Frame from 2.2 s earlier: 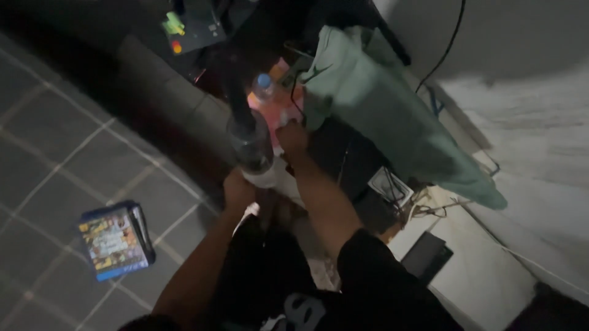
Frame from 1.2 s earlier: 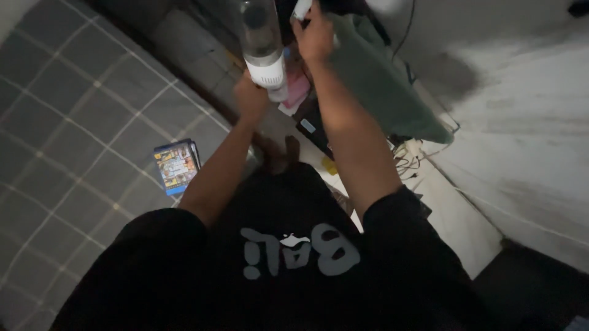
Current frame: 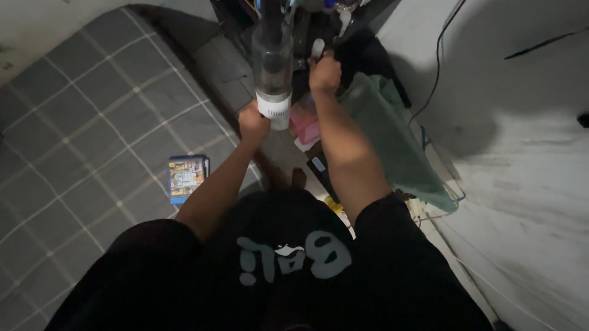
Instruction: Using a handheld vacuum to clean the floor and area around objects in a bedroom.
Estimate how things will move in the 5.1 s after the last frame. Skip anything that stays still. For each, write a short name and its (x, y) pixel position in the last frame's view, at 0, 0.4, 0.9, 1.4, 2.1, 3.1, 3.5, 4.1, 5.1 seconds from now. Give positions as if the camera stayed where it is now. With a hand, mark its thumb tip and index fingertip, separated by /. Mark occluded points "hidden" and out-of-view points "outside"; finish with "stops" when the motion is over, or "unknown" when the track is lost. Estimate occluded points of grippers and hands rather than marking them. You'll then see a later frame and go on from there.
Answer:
white handheld vacuum with clear dust cup: (273, 94) (286, 96) (321, 87) (337, 77) (341, 49) (341, 30) (341, 35) (371, 57) (400, 79)
small white bottle: (318, 48) (306, 54) stops
left hand: (266, 109)/(265, 103) (278, 116)/(275, 109) (302, 117)/(293, 110) (325, 115)/(320, 111) (339, 72)/(324, 76) (344, 50)/(325, 54) (343, 57)/(327, 65) (363, 68)/(375, 75) (328, 54)/(322, 47)
right hand: (310, 58)/(324, 52) (315, 65)/(320, 66) (353, 79)/(342, 69) (356, 72)/(341, 68) (363, 40)/(338, 41) (363, 19)/(339, 25) (365, 23)/(339, 32) (371, 82)/(378, 79) (407, 106)/(415, 104)

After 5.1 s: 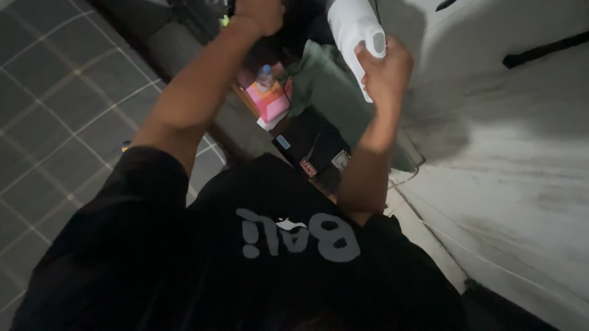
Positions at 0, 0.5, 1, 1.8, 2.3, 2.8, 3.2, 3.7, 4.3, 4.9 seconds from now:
white handheld vacuum with clear dust cup: (351, 20) (347, 12) (331, 3) outside outside outside outside outside outside outside
left hand: (283, 13)/(277, 7) (253, 22)/(248, 3) (259, 13)/outside (259, 22)/outside (259, 23)/outside (263, 15)/outside (256, 26)/(245, 1) (293, 2)/outside (343, 13)/outside (339, 9)/outside
right hand: (359, 47)/(367, 46) (355, 34)/(360, 29) (338, 13)/(347, 12) (330, 14)/(349, 10) outside outside outside outside outside outside

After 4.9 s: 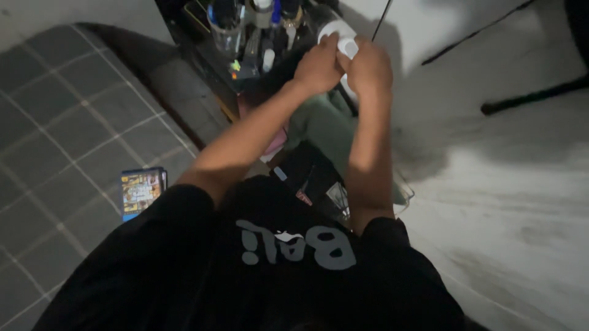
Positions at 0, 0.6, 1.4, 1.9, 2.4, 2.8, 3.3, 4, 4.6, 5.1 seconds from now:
white handheld vacuum with clear dust cup: (336, 32) (337, 35) (342, 46) (350, 49) (356, 42) (355, 45) (353, 44) (349, 51) (335, 47) (316, 58)
left hand: (339, 63)/(336, 32) (335, 61)/(335, 33) (341, 76)/(343, 42) (347, 78)/(350, 45) (352, 74)/(355, 34) (343, 71)/(344, 28) (340, 66)/(336, 21) (339, 71)/(338, 34) (329, 77)/(325, 35) (313, 75)/(311, 67)
right hand: (341, 55)/(356, 41) (337, 56)/(354, 48) (346, 65)/(366, 56) (361, 59)/(373, 62) (367, 49)/(377, 48) (355, 42)/(362, 43) (348, 30)/(359, 24) (343, 36)/(360, 33) (329, 54)/(346, 51) (318, 75)/(332, 73)

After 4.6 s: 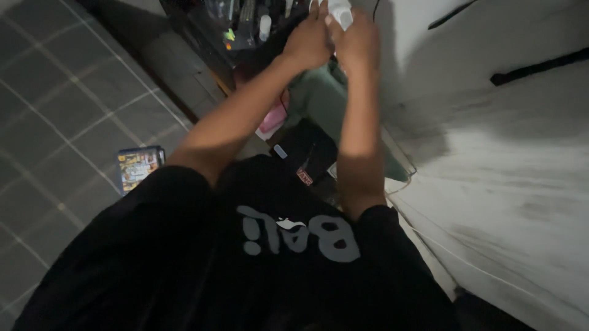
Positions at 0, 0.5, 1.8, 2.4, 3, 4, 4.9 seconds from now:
white handheld vacuum with clear dust cup: (335, 9) (314, 22) (289, 166) (256, 196) (240, 207) (274, 230) (194, 221)
left hand: (329, 44)/outside (311, 42)/(310, 33) (281, 165)/(291, 170) (267, 201)/(270, 209) (247, 212)/(253, 223) (274, 234)/(282, 234) (199, 226)/(212, 223)
right hand: (329, 16)/(348, 13) (317, 42)/(332, 39) (288, 187)/(285, 186) (272, 221)/(261, 222) (246, 233)/(239, 235) (279, 255)/(272, 248) (201, 243)/(200, 235)

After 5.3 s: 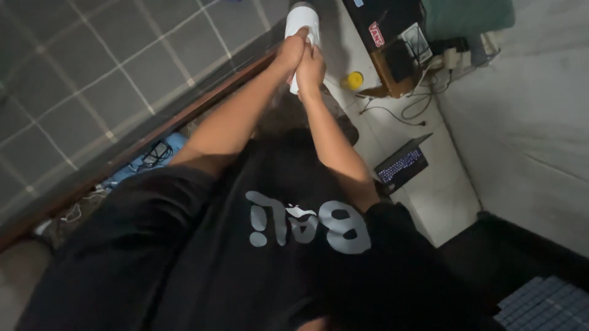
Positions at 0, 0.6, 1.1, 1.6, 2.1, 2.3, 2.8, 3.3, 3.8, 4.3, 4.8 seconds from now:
white handheld vacuum with clear dust cup: (302, 18) (367, 28) (369, 35) (365, 9) (368, 12) (379, 11) (396, 25) (371, 23) (375, 3) (387, 11) (375, 17)
left hand: (304, 26)/(307, 42) (365, 36)/(364, 51) (373, 41)/(370, 53) (355, 21)/(355, 34) (365, 18)/(367, 29) (381, 16)/(377, 34) (404, 26)/(402, 43) (393, 22)/(380, 30) (381, 12)/(368, 27) (384, 14)/(378, 32) (380, 37)/(370, 38)
right hand: (308, 38)/(301, 45) (371, 47)/(360, 49) (364, 55)/(362, 54) (365, 21)/(354, 32) (373, 19)/(361, 32) (379, 26)/(364, 39) (391, 38)/(377, 48) (355, 37)/(351, 37) (378, 9)/(363, 12) (382, 16)/(377, 26) (370, 30)/(363, 36)

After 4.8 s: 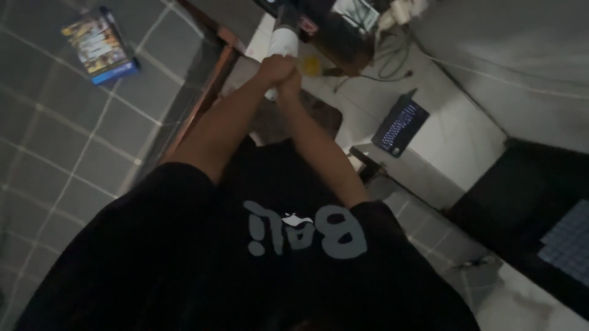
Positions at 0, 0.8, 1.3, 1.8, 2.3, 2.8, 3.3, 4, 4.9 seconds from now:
white handheld vacuum with clear dust cup: (283, 40) (284, 37) (307, 45) (299, 54) (300, 65) (287, 95) (278, 101) (272, 129) (244, 127)
left hand: (295, 63)/(288, 63) (290, 51)/(284, 58) (316, 58)/(312, 65) (311, 85)/(306, 82) (324, 77)/(318, 85) (305, 106)/(302, 115) (297, 112)/(294, 119) (291, 133)/(289, 141) (265, 137)/(264, 137)
right hand: (283, 56)/(282, 60) (279, 54)/(281, 53) (305, 64)/(316, 61) (311, 76)/(302, 74) (309, 80)/(305, 77) (298, 106)/(291, 108) (290, 116)/(284, 119) (285, 141)/(281, 144) (251, 141)/(251, 144)

